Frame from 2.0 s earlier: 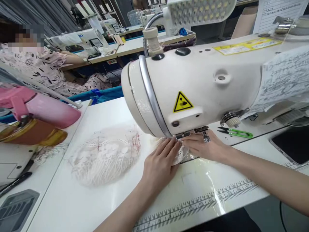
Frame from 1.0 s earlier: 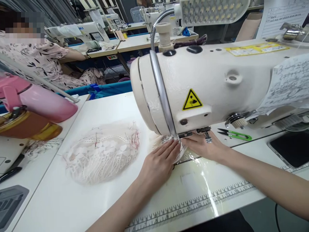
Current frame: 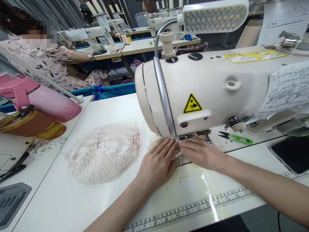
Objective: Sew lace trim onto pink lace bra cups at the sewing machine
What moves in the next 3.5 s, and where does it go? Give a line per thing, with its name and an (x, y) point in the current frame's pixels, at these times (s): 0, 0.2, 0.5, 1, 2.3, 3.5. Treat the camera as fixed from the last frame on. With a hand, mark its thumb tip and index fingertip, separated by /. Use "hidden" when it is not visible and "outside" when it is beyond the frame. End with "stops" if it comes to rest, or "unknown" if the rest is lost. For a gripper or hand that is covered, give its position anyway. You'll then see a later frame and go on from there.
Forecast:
pale pink lace bra cup: (176, 150) (175, 148) (176, 147) (176, 146) (173, 144) (164, 134)
right hand: (187, 149)/(184, 154) (189, 147)/(186, 152) (189, 146)/(187, 151) (194, 142)/(187, 145) (188, 148)/(180, 149) (196, 141)/(181, 141)

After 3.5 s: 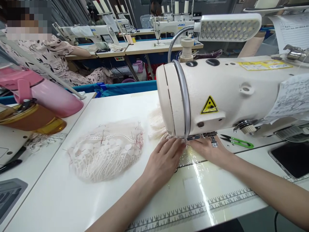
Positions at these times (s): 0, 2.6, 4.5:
pale pink lace bra cup: (168, 134) (169, 127) hidden
pale pink lace bra cup: (106, 153) (110, 148) (184, 164)
left hand: (179, 155)/(185, 144) (123, 156)/(121, 143) (184, 152)/(187, 142)

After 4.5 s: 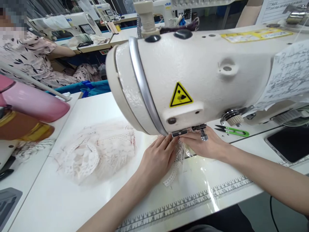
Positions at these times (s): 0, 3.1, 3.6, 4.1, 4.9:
pale pink lace bra cup: (176, 160) (176, 153) (178, 151) (177, 151) (173, 151)
left hand: (176, 148)/(179, 136) (168, 155)/(179, 138) (173, 152)/(180, 137) (165, 157)/(179, 142) (165, 154)/(175, 138)

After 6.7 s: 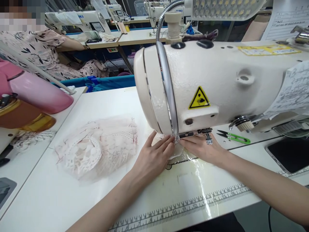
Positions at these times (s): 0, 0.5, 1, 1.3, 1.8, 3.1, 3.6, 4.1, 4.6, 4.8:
pale pink lace bra cup: (176, 148) (174, 146) (171, 146) (169, 144) (168, 143) (173, 153) (174, 151) (176, 152) (176, 147) (174, 147)
left hand: (166, 150)/(174, 148) (167, 155)/(173, 154) (173, 157)/(169, 163) (172, 158)/(167, 167) (172, 159)/(167, 168) (170, 156)/(178, 140) (171, 157)/(177, 138) (168, 159)/(177, 138) (173, 156)/(179, 148) (171, 152)/(176, 147)
right hand: (194, 140)/(183, 140) (186, 147)/(181, 147) (184, 159)/(180, 161) (179, 163)/(180, 164) (182, 161)/(181, 164) (183, 157)/(180, 161) (188, 150)/(183, 156) (195, 142)/(190, 147) (190, 144)/(184, 149) (186, 147)/(180, 152)

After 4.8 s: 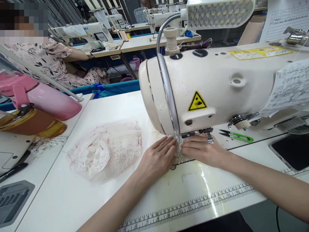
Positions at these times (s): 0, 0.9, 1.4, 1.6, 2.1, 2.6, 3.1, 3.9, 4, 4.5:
pale pink lace bra cup: (177, 148) (173, 141) (173, 139) (172, 138) (172, 139) (171, 137) (169, 137) (160, 128) stops
pale pink lace bra cup: (98, 155) (98, 155) (98, 155) (98, 155) (98, 155) (98, 155) (98, 155) (98, 155) (99, 152) (142, 162)
left hand: (175, 153)/(179, 148) (176, 152)/(182, 141) (178, 152)/(183, 140) (178, 151)/(183, 138) (178, 150)/(181, 139) (177, 150)/(181, 138) (177, 150)/(179, 137) (169, 149)/(168, 139) (130, 149)/(124, 142) (152, 169)/(155, 165)
right hand: (189, 147)/(183, 152) (193, 142)/(184, 143) (191, 139)/(182, 139) (189, 138)/(181, 135) (187, 146)/(184, 139) (187, 147)/(182, 141) (186, 147)/(181, 138) (194, 142)/(189, 140) (195, 143)/(189, 140) (192, 141)/(189, 141)

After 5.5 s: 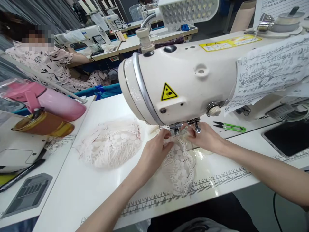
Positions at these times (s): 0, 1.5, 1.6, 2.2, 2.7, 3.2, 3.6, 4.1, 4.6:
pale pink lace bra cup: (180, 164) (180, 158) (180, 158) (178, 156) (174, 147) (171, 142) stops
left hand: (171, 141)/(169, 137) (178, 146)/(179, 133) (178, 146)/(179, 132) (179, 149)/(181, 144) (167, 171)/(173, 166) (173, 154)/(175, 153) (183, 159)/(179, 153) (171, 153)/(177, 153) (168, 156)/(179, 149)
right hand: (187, 135)/(182, 132) (190, 133)/(181, 133) (189, 133)/(183, 133) (189, 135)/(182, 140) (192, 145)/(184, 147) (189, 144)/(184, 146) (188, 139)/(185, 147) (182, 150)/(178, 147) (184, 148)/(179, 148)

